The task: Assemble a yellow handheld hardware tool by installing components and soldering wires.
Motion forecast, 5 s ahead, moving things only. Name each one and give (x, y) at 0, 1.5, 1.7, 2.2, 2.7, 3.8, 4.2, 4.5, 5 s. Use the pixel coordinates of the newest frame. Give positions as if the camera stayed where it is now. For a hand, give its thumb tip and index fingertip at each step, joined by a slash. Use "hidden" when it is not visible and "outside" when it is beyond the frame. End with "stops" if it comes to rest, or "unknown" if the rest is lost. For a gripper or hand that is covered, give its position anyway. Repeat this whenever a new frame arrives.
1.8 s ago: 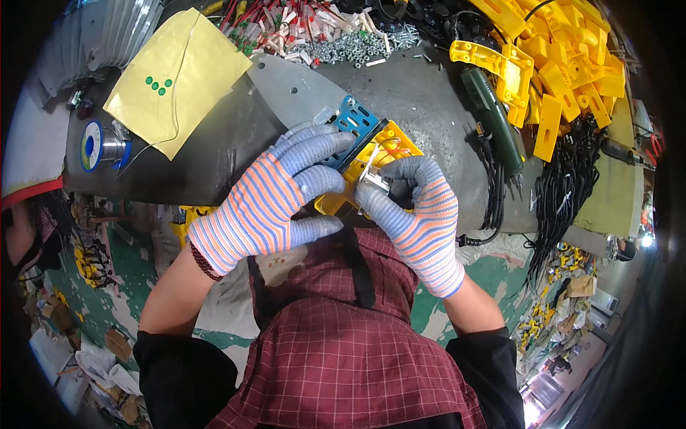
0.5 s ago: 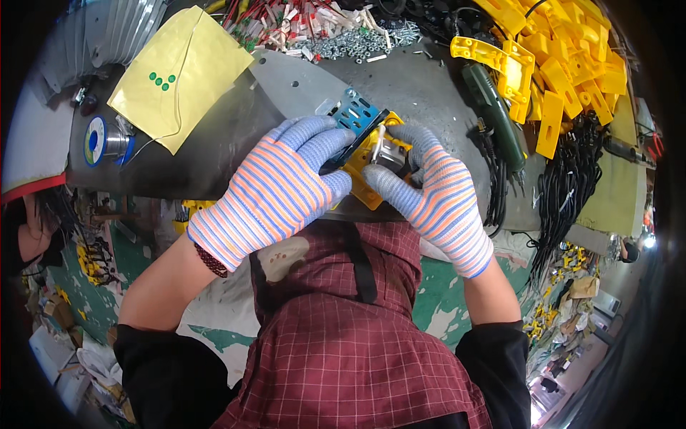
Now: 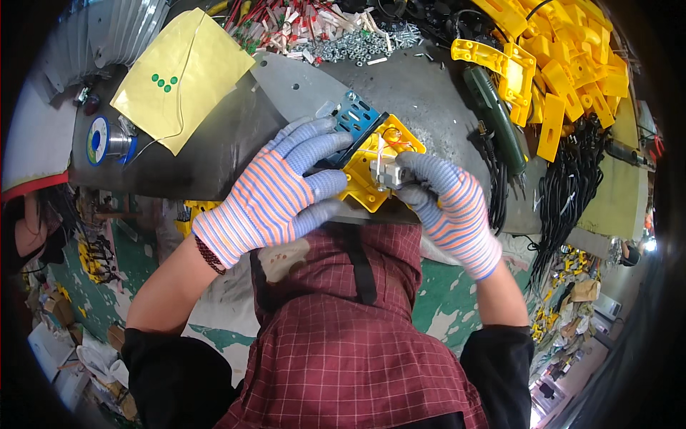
yellow tool housing with metal blade: (362, 145) (363, 142) (362, 141) (373, 129) (369, 139) stops
white and metal thermostat switch: (389, 172) (376, 195) (375, 194) (378, 199) stops
soldering iron: hidden hidden hidden outside outside outside (522, 18) (549, 109) (491, 159)
strand of solder wire: (178, 94) (178, 94) (178, 94) (178, 94) (178, 94) (179, 98) (170, 105) (225, 131) (322, 181)
small white insulating sleeve: hidden hidden hidden hidden (395, 132) (430, 176) (430, 176) (430, 176) hidden
left hand: (330, 204)/(337, 178) (324, 202)/(339, 181) (321, 202)/(335, 181) (348, 160)/(371, 138) (373, 137)/(382, 119) outside outside (225, 55)/(235, 41) (301, 188)/(307, 175)
right hand: (399, 190)/(401, 164) (376, 220)/(372, 183) (374, 221)/(373, 177) (424, 164)/(426, 149) (418, 153)/(419, 125) (403, 4)/outside (545, 62)/(537, 33) (583, 141)/(570, 118) (519, 143)/(508, 138)

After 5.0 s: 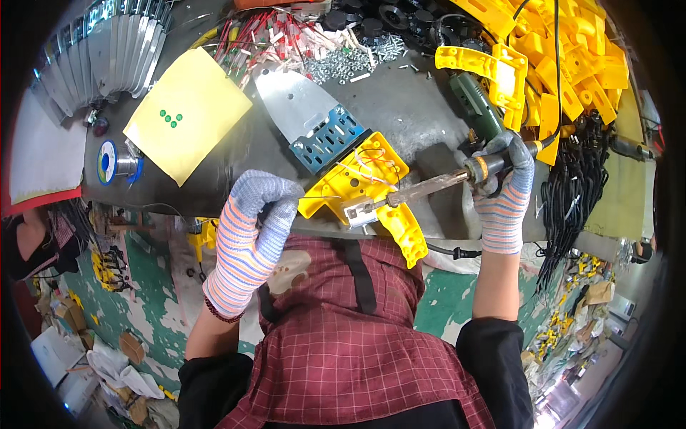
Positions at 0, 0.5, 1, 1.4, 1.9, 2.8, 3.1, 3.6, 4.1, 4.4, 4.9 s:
soldering iron: (479, 168) (472, 167) (469, 166) (470, 167) (472, 166) (471, 169) (472, 169) (471, 172) (474, 173) (474, 177) (476, 184)
strand of solder wire: (316, 196) (330, 206) (335, 212) (341, 214) (220, 214) (228, 176) (233, 173) (235, 181) stops
left hand: (289, 205)/(293, 193) (307, 212)/(307, 199) (308, 215)/(310, 205) (319, 219)/(321, 205) (329, 218)/(331, 207) (351, 174)/(365, 161) (347, 192)/(358, 182) (337, 192)/(345, 186) (339, 198)/(346, 191) (343, 198)/(347, 191) (345, 197)/(348, 194)
right hand: (511, 149)/(500, 144) (509, 140)/(493, 142) (511, 136)/(493, 138) (512, 138)/(495, 140) (509, 134)/(496, 138) (520, 132)/(497, 134) (522, 136)/(500, 140) (516, 138)/(497, 141) (517, 143)/(500, 143) (518, 147)/(501, 146) (522, 154)/(505, 153)

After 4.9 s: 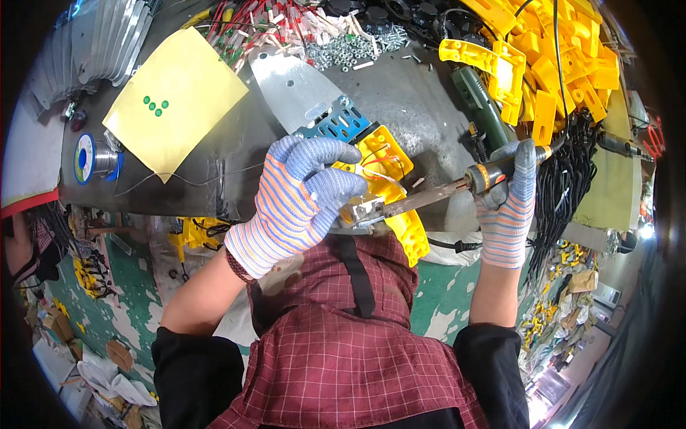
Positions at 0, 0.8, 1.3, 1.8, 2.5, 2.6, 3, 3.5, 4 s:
left hand: (351, 191)/(355, 188) (349, 191)/(352, 190) (349, 193)/(353, 192) (345, 199)/(357, 193) stops
right hand: (523, 149)/(506, 147) (526, 132)/(506, 137) (519, 140)/(503, 142) (523, 141)/(507, 138) (510, 137)/(502, 131) (511, 137)/(504, 132) (514, 132)/(499, 134) stops

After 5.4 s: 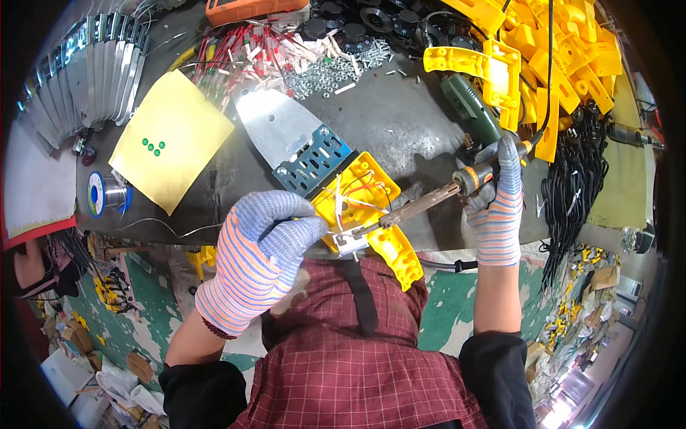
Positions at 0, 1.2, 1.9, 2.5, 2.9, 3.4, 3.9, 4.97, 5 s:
soldering iron: (469, 179) (474, 186) (477, 184) (556, 195) (565, 197) (518, 107) (413, 83) (556, 157) (565, 171)
strand of solder wire: (209, 226) (213, 229) (253, 154) (225, 182) stops
black power cord: (465, 265) (465, 265) (465, 265) (496, 249) (497, 248) (488, 242) (457, 264) (475, 238) (477, 238)
left hand: (311, 235)/(318, 225) (327, 244)/(334, 237) (246, 173)/(245, 158) (400, 196)/(398, 174) (412, 200)/(409, 184) (372, 158)/(362, 148) (394, 166)/(379, 149) (388, 184)/(386, 176) (388, 190)/(386, 183)
right hand: (506, 138)/(495, 150) (512, 151)/(496, 147) (514, 150)/(502, 147) (593, 170)/(582, 170) (602, 176)/(598, 174) (571, 137)/(544, 104) (410, 145)/(418, 108) (610, 210)/(583, 154) (619, 217)/(590, 161)

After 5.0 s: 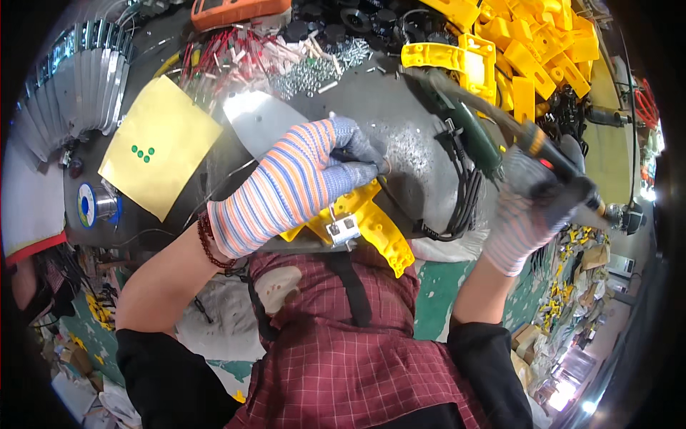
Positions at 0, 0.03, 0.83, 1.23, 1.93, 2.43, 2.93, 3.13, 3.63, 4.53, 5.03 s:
soldering iron: (533, 140) (543, 153) (459, 170) (464, 173) (464, 177) (476, 178) (489, 181) (480, 180) (474, 176) (463, 174) (460, 172)
black power cord: (461, 220) (463, 221) (439, 246) (440, 244) (441, 245) (446, 244) (451, 236) (448, 243) stops
left hand: (375, 175)/(372, 168) (375, 180)/(373, 174) (362, 188)/(371, 183) (363, 190)/(368, 175) (348, 205)/(349, 194) (353, 198)/(355, 183) (356, 187)/(364, 175) (349, 194)/(353, 177) (339, 201)/(342, 192) (359, 213)/(361, 192) (356, 213)/(358, 191)
right hand: (589, 184)/(559, 136) (599, 191)/(567, 142) (504, 139)/(479, 140) (509, 144)/(483, 143) (503, 144)/(484, 147) (514, 150)/(493, 149) (528, 159)/(515, 156) (519, 158)/(501, 157) (514, 146)/(496, 147) (497, 149)/(482, 149) (496, 147)/(479, 147)

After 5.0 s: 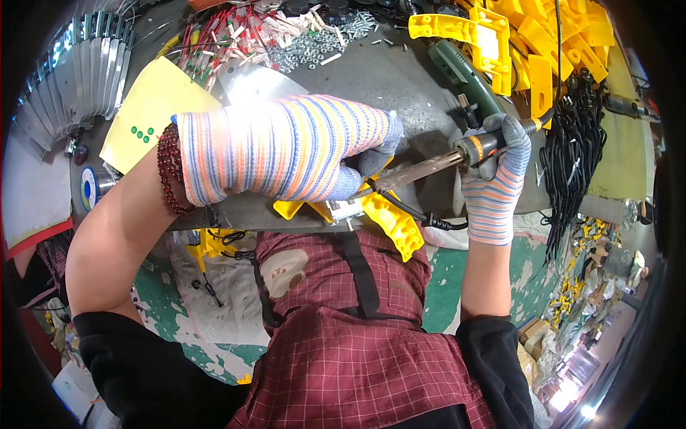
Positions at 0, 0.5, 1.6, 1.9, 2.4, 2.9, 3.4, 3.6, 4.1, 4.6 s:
soldering iron: (474, 148) (468, 148) (516, 151) (561, 103) outside outside hidden hidden hidden hidden
black power cord: (454, 225) (454, 226) (473, 204) (475, 186) (474, 192) (469, 175) (483, 167) (485, 172) (489, 168) (492, 180)
left hand: (356, 190)/(359, 165) (357, 191)/(358, 166) (354, 198)/(354, 173) (354, 194)/(354, 169) (363, 194)/(371, 171) (352, 197)/(350, 174) (354, 199)/(357, 176) (355, 197)/(359, 173) (357, 189)/(357, 168) (359, 209)/(366, 186)
right hand: (512, 121)/(494, 122) (507, 117)/(489, 119) (552, 126)/(534, 127) (602, 94)/(586, 84) outside outside (381, 219)/(388, 197) (376, 218)/(378, 197) (388, 207)/(387, 186) (399, 188)/(393, 169)

